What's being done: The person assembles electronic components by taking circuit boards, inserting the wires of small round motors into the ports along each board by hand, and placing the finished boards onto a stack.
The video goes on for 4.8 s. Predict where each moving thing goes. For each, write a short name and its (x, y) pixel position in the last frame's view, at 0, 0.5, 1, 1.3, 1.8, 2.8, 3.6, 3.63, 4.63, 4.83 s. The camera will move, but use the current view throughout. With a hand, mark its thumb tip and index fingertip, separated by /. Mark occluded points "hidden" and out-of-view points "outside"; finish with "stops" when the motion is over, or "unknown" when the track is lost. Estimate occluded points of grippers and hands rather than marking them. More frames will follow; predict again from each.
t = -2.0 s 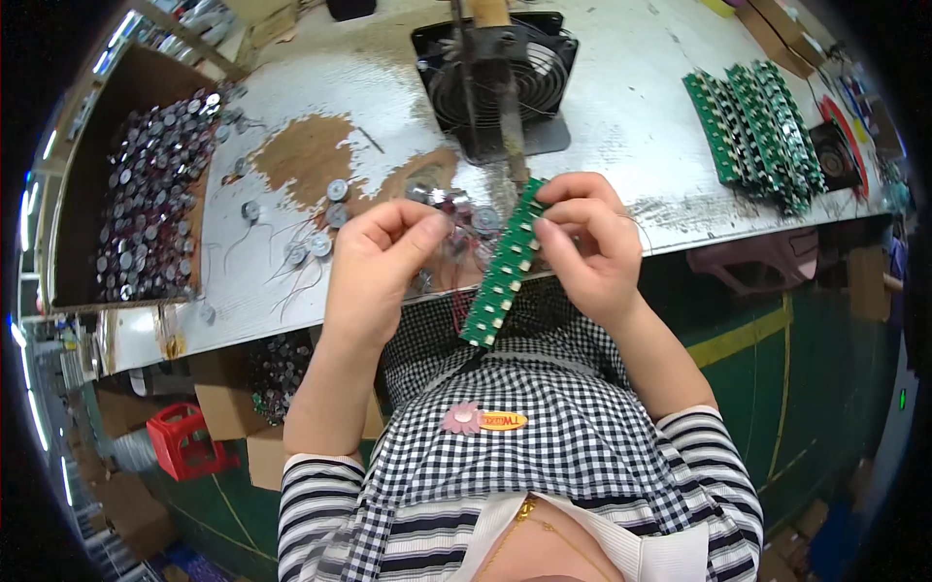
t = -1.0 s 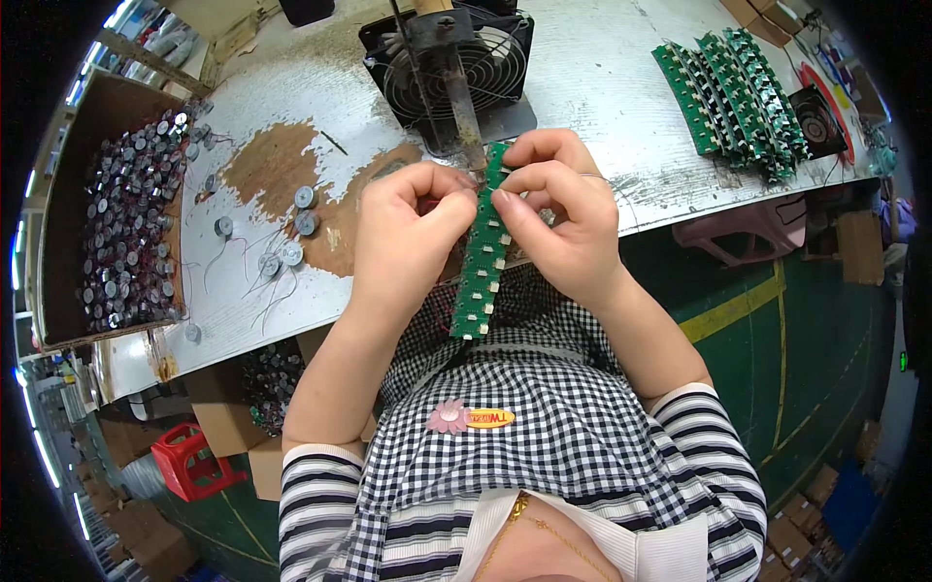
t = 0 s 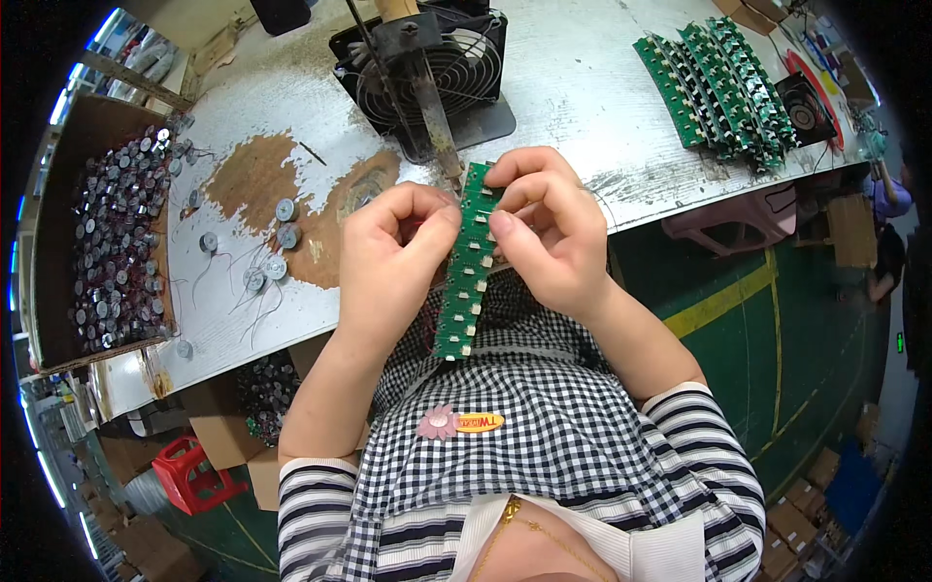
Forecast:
green circuit board strip: (467, 262) (467, 258) (479, 267) (482, 266) (489, 259) (480, 273) (470, 268) (470, 268) (458, 275) (459, 276)
small round wired motor: (253, 281) (253, 281) (253, 281) (253, 281) hidden hidden (325, 245) (324, 243) hidden hidden
thin solder wire: (495, 212) (483, 201) (516, 192) (514, 188) (523, 187) hidden (498, 205) (494, 204) (475, 221) (481, 225)
left hand: (451, 212)/(452, 224) (448, 198)/(448, 210) (344, 185)/(331, 159) (192, 253)/(190, 240) (295, 249)/(276, 245) (315, 241)/(307, 208) (300, 219)/(303, 199) (302, 218)/(306, 196) (418, 236)/(418, 235) (442, 233)/(434, 227)
right hand: (491, 216)/(504, 212) (484, 208)/(492, 201) (518, 197)/(520, 195) (520, 193)/(525, 194) (520, 193)/(525, 194) (483, 202)/(495, 202) (501, 214)/(514, 210) (500, 214)/(511, 210) (485, 231)/(492, 225) (487, 234)/(495, 226)

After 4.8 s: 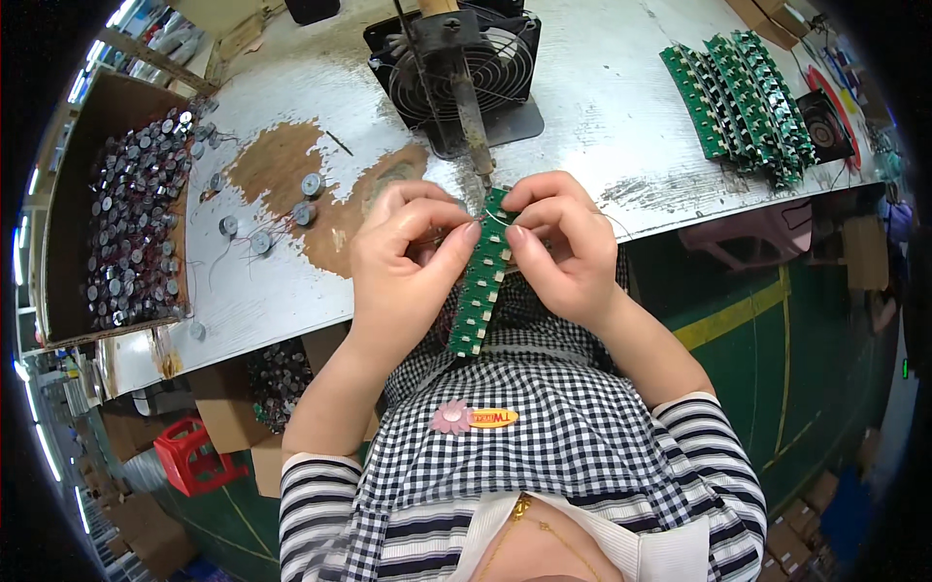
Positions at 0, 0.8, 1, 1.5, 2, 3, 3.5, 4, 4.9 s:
green circuit board strip: (482, 272) (485, 274) (485, 277) (482, 279) (481, 276) (449, 284) (403, 299) (370, 294) (368, 265)
left hand: (467, 228)/(459, 222) (477, 216)/(471, 216) (477, 221)/(471, 223) (472, 224)/(467, 223) (477, 203)/(471, 206) (392, 314)/(397, 288) (344, 266)/(358, 259) (327, 267)/(343, 269) (325, 254)/(346, 228)
right hand: (512, 232)/(521, 224) (513, 226)/(521, 221) (516, 232)/(527, 227) (513, 231)/(524, 222) (511, 218)/(522, 215) (527, 228)/(529, 213) (403, 263)/(401, 254) (375, 277)/(386, 269) (381, 276)/(387, 267)

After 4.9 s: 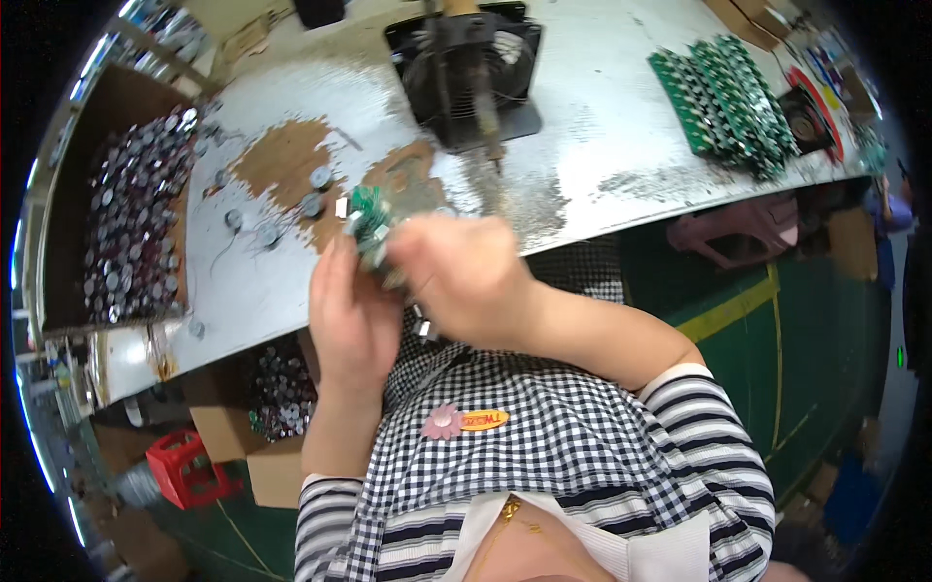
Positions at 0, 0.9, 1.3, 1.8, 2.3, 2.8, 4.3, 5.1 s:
green circuit board strip: (382, 247) (400, 247) (394, 238) (384, 231) (425, 264) hidden hidden hidden
green circuit board strip: (676, 102) (676, 102) (676, 102) (676, 102) (676, 102) (676, 102) (615, 124) (541, 178)
left hand: (337, 238)/(358, 214) (380, 247)/(386, 220) (352, 234)/(373, 207) (361, 242)/(387, 235) (440, 314)/(436, 282) (249, 349)/(246, 350) (549, 242)/(558, 244) (556, 279)/(538, 258)
right hand: (395, 256)/(402, 247) (419, 219)/(426, 210) (420, 261)/(429, 254) (416, 254)/(421, 246) (447, 273)/(452, 272) (426, 300)/(423, 277) (642, 195)/(636, 201) (548, 257)/(548, 240)

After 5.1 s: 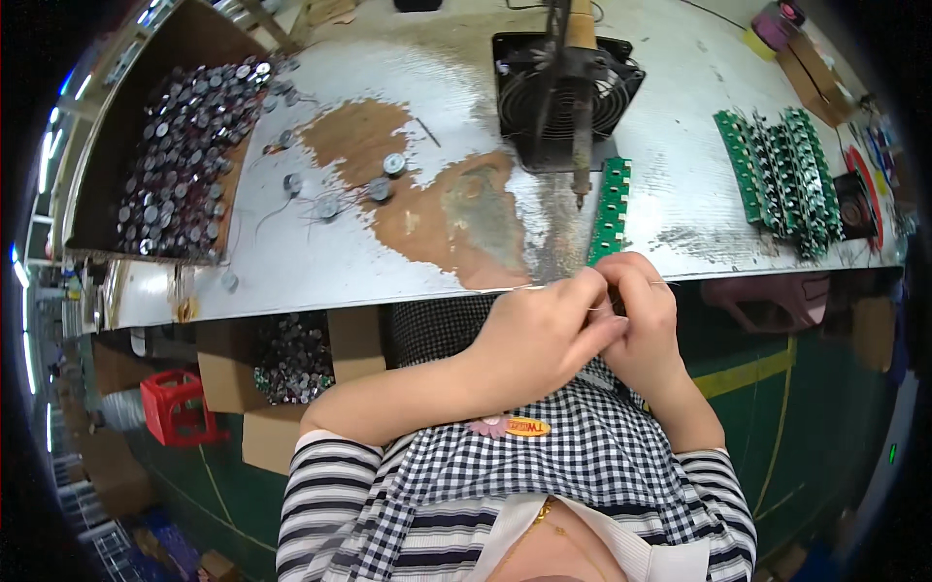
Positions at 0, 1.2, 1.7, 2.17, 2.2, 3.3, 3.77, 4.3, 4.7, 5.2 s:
green circuit board strip: (610, 218) (627, 187) (618, 192) (618, 193) (618, 193) (616, 194) (625, 188) (625, 188) (633, 175) (620, 174)
bunch of small wired motors: hidden (232, 109) (273, 129) (302, 104) (311, 110) (353, 152) stops
small round wired motor: hidden hidden hidden hidden hidden hidden hidden hidden (478, 293) (502, 307)
left hand: (605, 318)/(592, 294) (260, 109)/(227, 96) (297, 143)/(285, 128) (262, 91)/(275, 75) (270, 92)/(283, 77) (340, 87)/(336, 75) (301, 62)/(288, 63) (323, 95)/(321, 90) (465, 204)/(488, 187) (536, 240)/(536, 239)
right hand: (600, 294)/(605, 278) (635, 227)/(630, 230) (633, 229)/(628, 232) (634, 228)/(626, 231) (633, 228)/(626, 230) (630, 229)/(625, 233) (629, 231)/(626, 236) (624, 233)/(622, 238) (620, 237)/(624, 238) (600, 248)/(609, 247)

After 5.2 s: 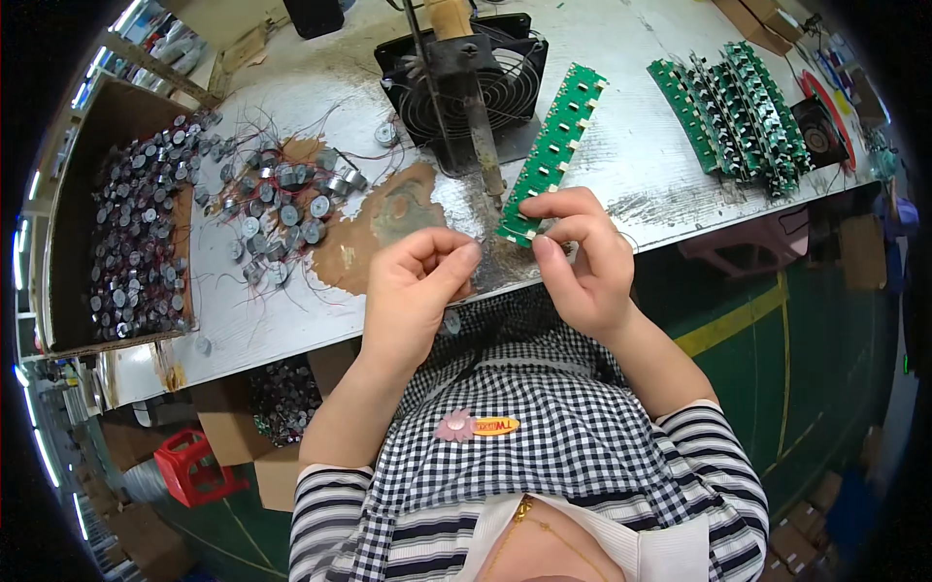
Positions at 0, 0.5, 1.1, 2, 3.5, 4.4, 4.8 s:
green circuit board strip: (552, 154) (552, 147) (557, 139) (553, 133) (543, 174) stops
small round wired motor: (450, 322) (470, 314) hidden hidden (407, 186) stops
thin solder wire: (536, 240) (537, 250) (527, 240) (523, 215) (530, 220) (522, 239) (526, 234)
left hand: (470, 246)/(472, 244) (489, 234)/(485, 237) (490, 232)/(485, 237) (489, 214)/(481, 222) (297, 152)/(284, 127) (448, 239)/(455, 238) (487, 236)/(482, 235)
right hand: (541, 240)/(550, 237) (539, 250)/(554, 246) (533, 243)/(549, 243) (527, 225)/(541, 226) (536, 225)/(548, 229) (529, 243)/(537, 240) (529, 238)/(540, 236)

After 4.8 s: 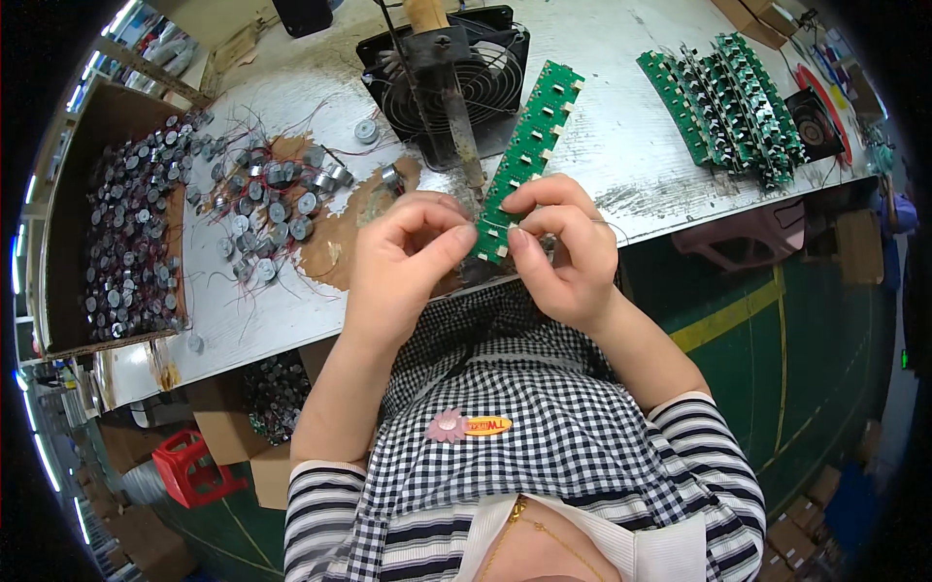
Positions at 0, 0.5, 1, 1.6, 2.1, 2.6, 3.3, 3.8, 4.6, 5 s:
green circuit board strip: (529, 160) (523, 147) (520, 146) (519, 164) (516, 155) (534, 182) (527, 186) (530, 177) (521, 176) (514, 179)
small round wired motor: hidden hidden hidden hidden hidden (415, 238) (389, 212) stops
small round wired motor: hidden hidden hidden hidden hidden hidden hidden (315, 143) (354, 227) (415, 316)
thin solder wire: (510, 227) (504, 216) (499, 212) (506, 229) (499, 216) (544, 194) (533, 196) (528, 199) (518, 214) (503, 224)
left hand: (470, 230)/(466, 229) (465, 210)/(462, 212) (469, 211)/(463, 215) (475, 227)/(467, 226) (475, 223)/(463, 223) (415, 170)/(407, 159) (362, 154)/(355, 137) (287, 134)/(292, 127) (325, 194)/(321, 182) (441, 231)/(443, 237)
right hand: (513, 232)/(524, 229) (510, 218)/(522, 219) (509, 215)/(519, 214) (512, 232)/(523, 229) (505, 222)/(515, 219) (549, 196)/(550, 198) (540, 197)/(543, 198) (532, 206)/(540, 206) (523, 216)/(536, 213) (511, 226)/(521, 225)

